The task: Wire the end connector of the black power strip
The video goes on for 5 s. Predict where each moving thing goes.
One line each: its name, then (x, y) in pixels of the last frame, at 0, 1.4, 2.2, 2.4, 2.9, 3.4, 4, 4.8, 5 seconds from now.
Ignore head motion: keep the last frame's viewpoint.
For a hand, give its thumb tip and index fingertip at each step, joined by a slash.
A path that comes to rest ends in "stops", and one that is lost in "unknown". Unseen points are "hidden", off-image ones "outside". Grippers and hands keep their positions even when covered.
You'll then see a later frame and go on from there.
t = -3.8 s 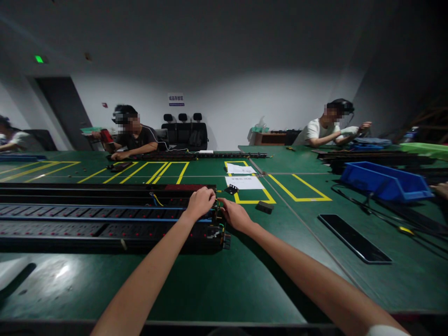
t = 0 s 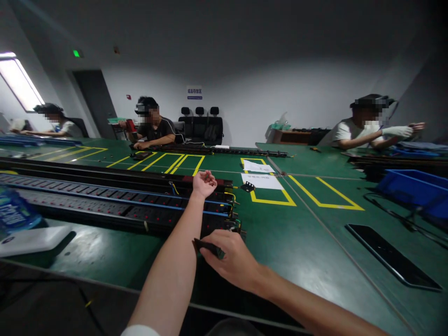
small black rectangular end cap: (207, 248) (209, 270) (210, 276) (214, 272) (211, 276) (212, 273) (233, 229) (264, 197) (262, 199)
left hand: (207, 173)/(208, 173) (209, 175)/(208, 174) (208, 174)/(208, 173) (209, 174)/(208, 174) (208, 174)/(208, 174) (209, 175)/(208, 174) (220, 173)/(220, 173) (225, 190)/(226, 189) (226, 192)/(226, 191)
right hand: (205, 252)/(199, 251) (204, 277)/(207, 268) (204, 278)/(206, 268) (206, 274)/(208, 265) (206, 277)/(208, 267) (204, 274)/(208, 265) (227, 225)/(230, 223) (262, 199)/(259, 195) (261, 202)/(257, 198)

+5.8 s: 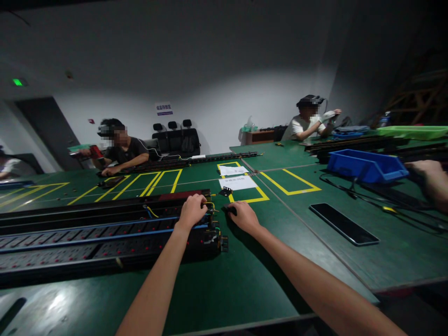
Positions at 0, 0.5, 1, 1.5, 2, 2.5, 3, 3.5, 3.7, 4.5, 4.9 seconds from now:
right hand: (231, 213)/(228, 208) (225, 216)/(220, 208) (221, 222)/(215, 210) (221, 221)/(217, 210) (221, 222)/(217, 211) (220, 218)/(216, 206) (215, 206)/(217, 206) (214, 208)/(219, 218) (214, 210)/(219, 218) (219, 212)/(214, 209) (219, 212)/(214, 205)

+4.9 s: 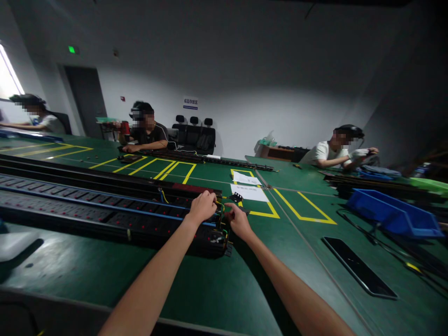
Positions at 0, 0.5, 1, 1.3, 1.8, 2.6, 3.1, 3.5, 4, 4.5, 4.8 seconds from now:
right hand: (228, 214)/(224, 205) (227, 214)/(222, 202) (229, 215)/(222, 204) (229, 216)/(222, 205) (228, 213)/(223, 209) (230, 215)/(223, 210) (229, 215)/(225, 213) (228, 215)/(227, 214) stops

